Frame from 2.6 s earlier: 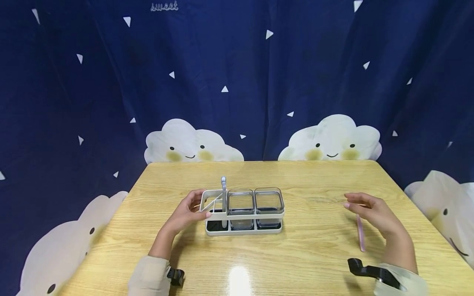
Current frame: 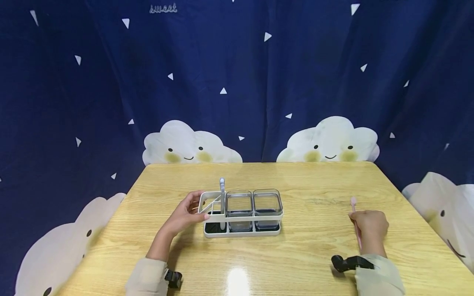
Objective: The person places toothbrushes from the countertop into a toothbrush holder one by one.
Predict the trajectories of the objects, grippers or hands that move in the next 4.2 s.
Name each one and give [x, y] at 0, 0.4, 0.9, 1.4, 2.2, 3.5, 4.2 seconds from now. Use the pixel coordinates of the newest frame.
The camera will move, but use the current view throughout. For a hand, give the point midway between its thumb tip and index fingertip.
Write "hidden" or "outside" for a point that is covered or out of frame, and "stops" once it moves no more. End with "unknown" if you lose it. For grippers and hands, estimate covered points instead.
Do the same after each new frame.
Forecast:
pink toothbrush: [356, 225] [356, 222] [359, 220] [361, 222] [358, 209] [334, 189] [306, 183]
right hand: [356, 216] [358, 217] [360, 212] [357, 208] [358, 195] [336, 179] [308, 174]

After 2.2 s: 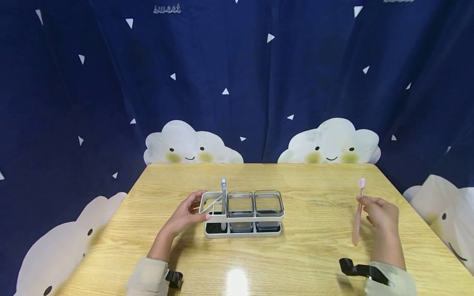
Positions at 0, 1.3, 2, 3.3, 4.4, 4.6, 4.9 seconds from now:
pink toothbrush: [359, 211] [336, 190] [307, 185] [257, 180] [228, 187] [227, 193] [226, 200]
right hand: [359, 197] [337, 180] [309, 175] [259, 171] [231, 178] [230, 184] [229, 192]

